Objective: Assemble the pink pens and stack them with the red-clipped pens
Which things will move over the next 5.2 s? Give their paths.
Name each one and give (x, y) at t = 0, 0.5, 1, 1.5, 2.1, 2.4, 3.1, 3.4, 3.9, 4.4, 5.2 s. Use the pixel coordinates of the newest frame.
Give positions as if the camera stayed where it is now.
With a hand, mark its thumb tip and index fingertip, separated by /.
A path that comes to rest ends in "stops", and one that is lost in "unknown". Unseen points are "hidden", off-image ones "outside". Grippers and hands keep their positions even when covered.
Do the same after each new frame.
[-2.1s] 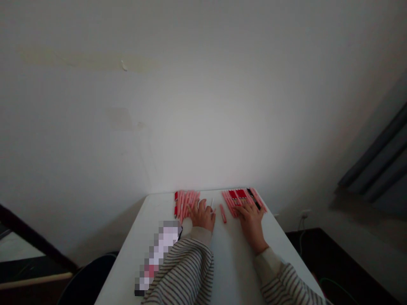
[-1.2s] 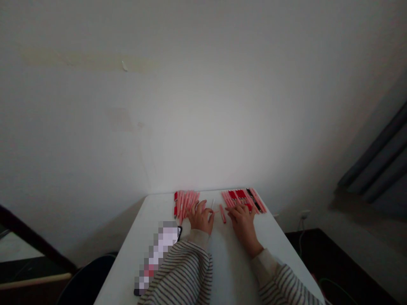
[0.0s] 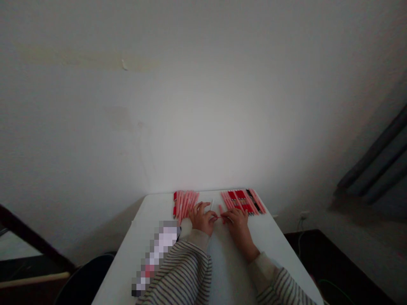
pink pen upper barrel with clip: (222, 213) (222, 213) (222, 213) (222, 213) (222, 216) (220, 219) (225, 209) (225, 210) (223, 213) (220, 214) (232, 210)
small pink pen plunger: (218, 217) (218, 217) (218, 214) (215, 212) (212, 211) (212, 210) (211, 209) (213, 210) (214, 214) hidden hidden
left hand: (214, 217)/(216, 217) (216, 216)/(216, 216) (216, 216)/(216, 215) (214, 214)/(214, 213) (209, 212)/(209, 211) (208, 212)/(208, 211) (207, 211)/(207, 210) (208, 212)/(208, 211) (212, 213)/(211, 213) (212, 213)/(212, 214) (207, 214)/(207, 212)
right hand: (225, 216)/(221, 216) (225, 216)/(221, 216) (225, 215)/(222, 214) (228, 212)/(224, 206) (224, 213)/(219, 211) (222, 216)/(218, 215) (231, 210)/(228, 208) (230, 210)/(228, 208) (228, 212)/(225, 210) (225, 214)/(221, 211) (233, 209)/(230, 207)

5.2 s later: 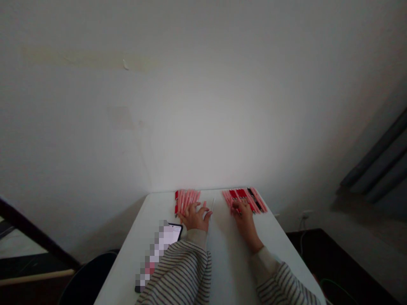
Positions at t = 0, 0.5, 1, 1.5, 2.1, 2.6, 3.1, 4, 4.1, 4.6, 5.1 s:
pink pen upper barrel with clip: (233, 208) (228, 209) (230, 208) (228, 212) (227, 210) (228, 211) (223, 211) (224, 214) stops
thin white ink refill: (212, 205) (212, 205) (212, 205) (212, 205) (212, 205) (212, 205) (212, 206) (213, 209) (213, 208) (219, 212) (224, 208)
right hand: (234, 208)/(231, 206) (231, 209)/(230, 208) (231, 209)/(231, 206) (228, 211)/(228, 208) (228, 211)/(228, 209) (231, 209)/(230, 206) (226, 214)/(224, 212) (227, 212)/(226, 210) (229, 210)/(227, 207) (227, 212)/(225, 210) (231, 210)/(229, 208)

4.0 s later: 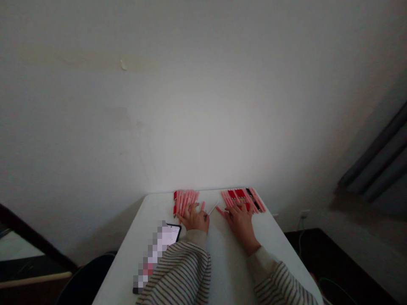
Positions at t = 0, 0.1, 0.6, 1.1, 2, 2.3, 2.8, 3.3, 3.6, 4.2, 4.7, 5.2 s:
thin white ink refill: (212, 210) (212, 208) (217, 213) (223, 209) (223, 209) (223, 209) (222, 211) (218, 213) (219, 213) (226, 209) stops
left hand: (206, 217)/(207, 216) (205, 215)/(207, 214) (209, 214)/(210, 214) (204, 214)/(205, 210) (205, 213)/(206, 212) (205, 212)/(206, 211) (205, 213)/(207, 212) (207, 212)/(210, 213) (208, 211)/(210, 212) (202, 212)/(200, 209) (200, 211)/(200, 210) (200, 208)/(200, 208)

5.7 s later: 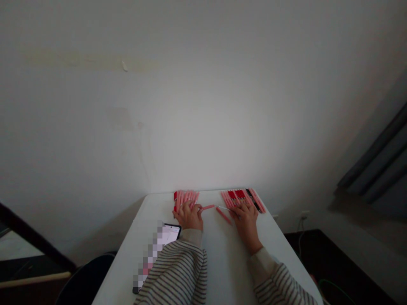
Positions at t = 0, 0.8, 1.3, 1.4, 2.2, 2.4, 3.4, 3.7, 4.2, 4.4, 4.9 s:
pink pen upper barrel with clip: (223, 215) (223, 215) (223, 215) (223, 215) (223, 215) (223, 215) (223, 215) (222, 214) (223, 212) (227, 210) (231, 206)
pink pen lower barrel: (207, 208) (210, 209) (215, 212) (215, 212) (214, 213) (214, 213) (209, 210) (208, 209) (207, 209) stops
left hand: (200, 208)/(201, 208) (204, 208)/(204, 208) (212, 212)/(210, 210) (213, 212)/(211, 210) (211, 212)/(210, 211) (211, 213)/(210, 211) (208, 210)/(206, 210) (205, 209)/(204, 209) (204, 208)/(202, 208) (202, 208)/(201, 207) (201, 208)/(199, 207)
right hand: (232, 211)/(230, 209) (230, 211)/(228, 209) (227, 212)/(225, 209) (227, 212)/(225, 210) (231, 211)/(227, 209) (230, 211)/(226, 210) (233, 209)/(231, 199) (226, 216)/(227, 214) (228, 213)/(229, 212) (232, 211)/(232, 209) (239, 207)/(237, 205)

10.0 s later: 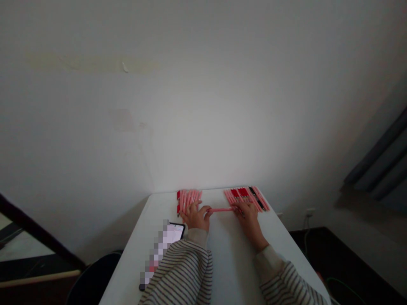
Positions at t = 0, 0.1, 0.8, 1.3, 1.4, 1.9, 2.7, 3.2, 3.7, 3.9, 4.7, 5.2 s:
right hand: (234, 208)/(232, 205) (235, 207)/(233, 205) (235, 207)/(233, 205) (234, 208)/(233, 203) (234, 208)/(234, 202) (235, 208)/(233, 206) (236, 207)/(234, 210) (234, 207)/(234, 206) (235, 207)/(234, 206) (236, 207)/(234, 206) (238, 205)/(236, 206) (240, 201)/(238, 202)

